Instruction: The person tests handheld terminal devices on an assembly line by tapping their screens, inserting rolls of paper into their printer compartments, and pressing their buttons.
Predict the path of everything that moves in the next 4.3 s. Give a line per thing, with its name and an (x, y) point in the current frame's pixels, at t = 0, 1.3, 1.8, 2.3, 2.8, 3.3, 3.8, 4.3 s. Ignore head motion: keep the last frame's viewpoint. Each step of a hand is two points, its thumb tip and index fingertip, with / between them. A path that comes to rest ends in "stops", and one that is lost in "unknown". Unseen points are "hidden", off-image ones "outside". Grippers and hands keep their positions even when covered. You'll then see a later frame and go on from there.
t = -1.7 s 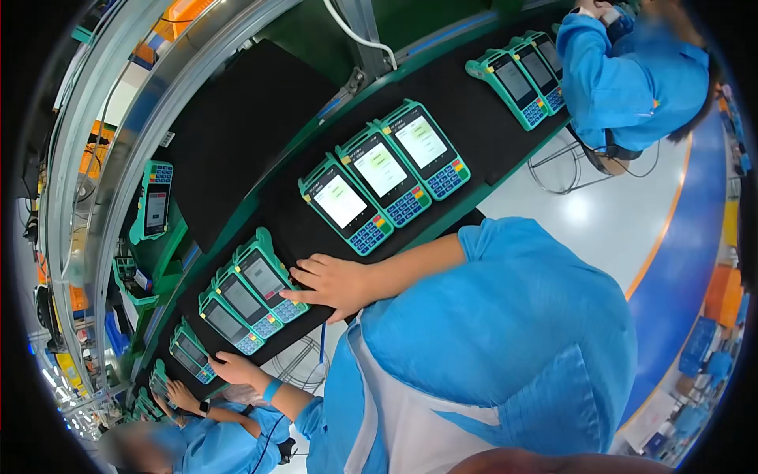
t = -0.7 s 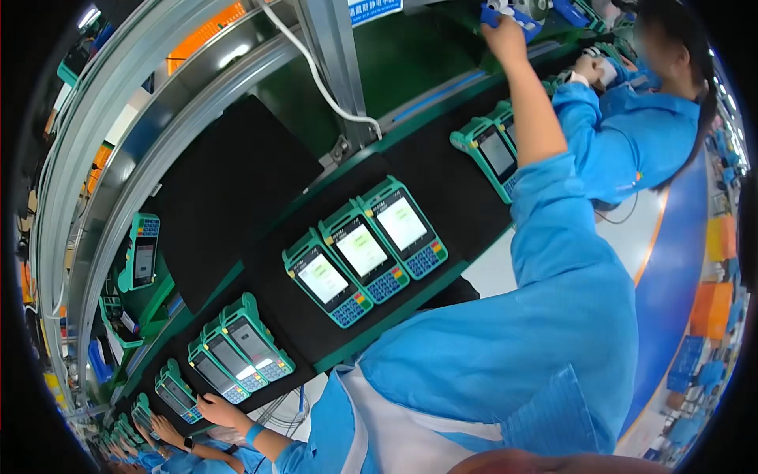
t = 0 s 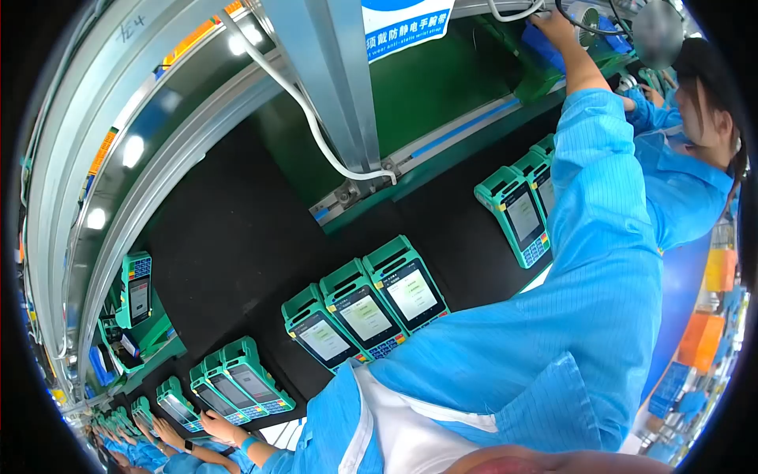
white paper roll: hidden hidden (536, 72) (272, 408) (263, 433) (266, 405) (283, 305) (293, 288)
white paper roll: hidden hidden (551, 90) (315, 404) (288, 413) (313, 398) (377, 378) (400, 364)
left hand: (206, 413)/(202, 412) (205, 412)/(202, 412) (193, 419)/(186, 417) (315, 426)/(296, 432) (276, 432)/(254, 432) (246, 414)/(242, 394) (290, 317)/(270, 304) (290, 309)/(281, 278)
right hand: (528, 17)/(543, 6) (540, 14)/(555, 14) (539, 51)/(539, 72) (262, 401)/(280, 387) (243, 417)/(245, 381) (281, 378)/(282, 377) (371, 342)/(355, 365) (399, 328)/(379, 350)

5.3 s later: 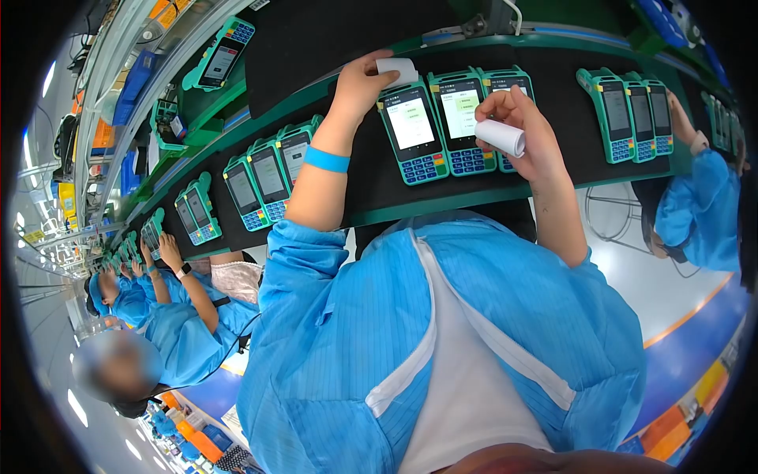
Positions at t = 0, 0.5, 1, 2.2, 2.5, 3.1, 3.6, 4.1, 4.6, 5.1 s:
white paper roll: (501, 136) (501, 140) (505, 141) (444, 85) (423, 85) (460, 45) (456, 62) (457, 63) (444, 75) (448, 76)
left hand: (399, 73)/(394, 53) (396, 78)/(395, 61) (388, 72)/(384, 59) (443, 104)/(436, 74) (421, 85)/(408, 69) (333, 129)/(340, 114) (218, 259)/(218, 256) (236, 237)/(223, 247) (215, 235)/(218, 243) (221, 189)/(215, 193)
right hand: (516, 88)/(486, 108) (517, 94)/(488, 112) (523, 95)/(494, 113) (437, 49)/(415, 58) (426, 113)/(414, 69) (458, 57)/(458, 38) (457, 70)/(449, 54) (452, 73)/(449, 61) (428, 90)/(420, 59) (335, 206)/(312, 185)

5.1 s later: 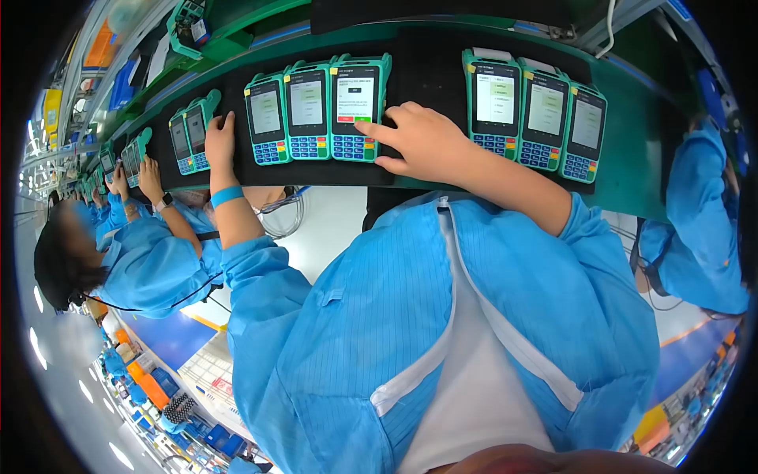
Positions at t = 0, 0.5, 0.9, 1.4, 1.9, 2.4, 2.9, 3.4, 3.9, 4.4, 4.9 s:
white paper roll: hidden hidden hidden hidden hidden (682, 41) (641, 24) (579, 64) (582, 66) (582, 67) (588, 76)
left hand: (232, 111)/(222, 115) (235, 112)/(222, 116) (244, 114)/(230, 112) (241, 130)/(228, 118) (190, 171)/(190, 167) (179, 164)/(178, 159) (193, 152)/(194, 146) (192, 173)/(190, 166) stops
right hand: (389, 159)/(367, 127) (385, 160)/(368, 121) (382, 149)/(389, 94) (679, 40)/(684, 38) (685, 43)/(676, 22) (682, 46)/(686, 37) (628, 29)/(645, 31) (573, 75)/(568, 52) (594, 85)/(572, 59) (591, 91)/(576, 64) (601, 98)/(590, 73)

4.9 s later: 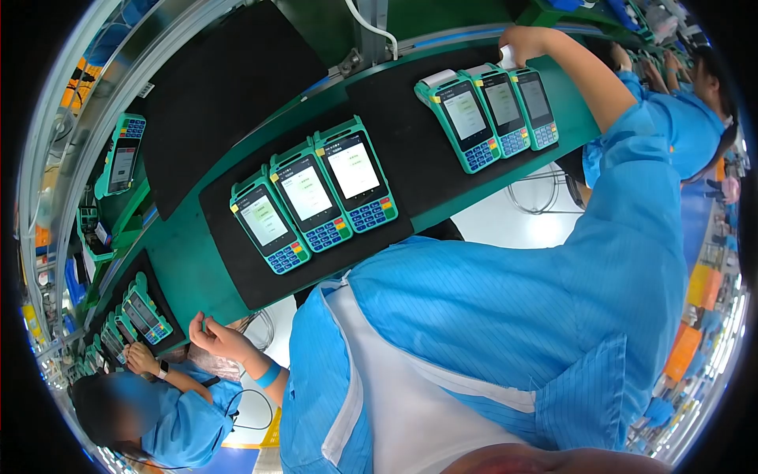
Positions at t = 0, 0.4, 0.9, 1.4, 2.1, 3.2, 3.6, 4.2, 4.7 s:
black mat carrying two terminals: (143, 310) (143, 310) (143, 310) (144, 307) (183, 282) (193, 269) stops
green handheld terminal: (136, 316) (136, 316) (136, 316) (147, 310) (163, 301) (183, 276) (182, 279) (182, 285) (179, 290)
green handheld terminal: (148, 308) (148, 308) (148, 308) (161, 296) (180, 278) (208, 250) (208, 252) (206, 258) (203, 266)
right hand: (527, 69)/(507, 53) (527, 67)/(515, 51) (525, 68)/(517, 50) (521, 68)/(507, 53) (431, 65)/(411, 51) (264, 320)/(245, 312) (247, 318)/(225, 302) (243, 305)/(233, 287) (245, 308)/(236, 293)

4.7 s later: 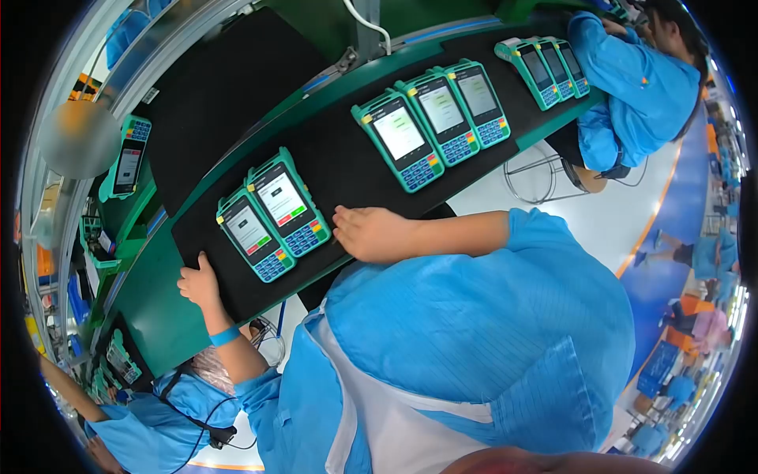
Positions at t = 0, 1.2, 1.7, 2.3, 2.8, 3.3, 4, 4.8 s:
black mat carrying three terminals: hidden hidden hidden (104, 363) (104, 363) (104, 363) (141, 335) (144, 339)
left hand: (202, 255)/(187, 272) (261, 241)/(223, 221) (256, 243)/(241, 223) (249, 246)/(221, 221) (242, 249)/(214, 228) (208, 296)/(197, 289) (176, 316)/(174, 315) (195, 305)/(196, 309)
right hand: (356, 245)/(343, 228) (299, 208)/(295, 173) (296, 220)/(282, 185) (296, 220)/(280, 182) (295, 219)/(280, 177) (294, 222)/(280, 176) (294, 221)/(284, 172) (298, 210)/(289, 162)

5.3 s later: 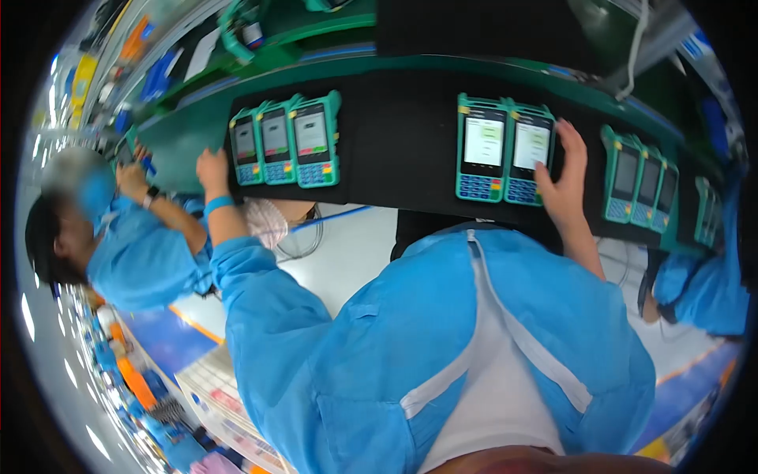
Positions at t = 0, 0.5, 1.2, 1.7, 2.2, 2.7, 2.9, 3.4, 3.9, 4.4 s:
left hand: (221, 148)/(209, 147) (222, 144)/(218, 147) (231, 142)/(227, 143) (239, 146)/(228, 145) (279, 168)/(271, 152) (290, 169)/(284, 152) (278, 170)/(269, 154) (268, 161)/(258, 146) (294, 154)/(283, 135) (305, 153)/(291, 132)
right hand: (539, 166)/(555, 128) (342, 206)/(350, 160) (342, 199)/(341, 172) (349, 193)/(347, 171) (341, 193)/(328, 155) (333, 184)/(317, 147) (337, 183)/(319, 147) (340, 180)/(324, 144) stops

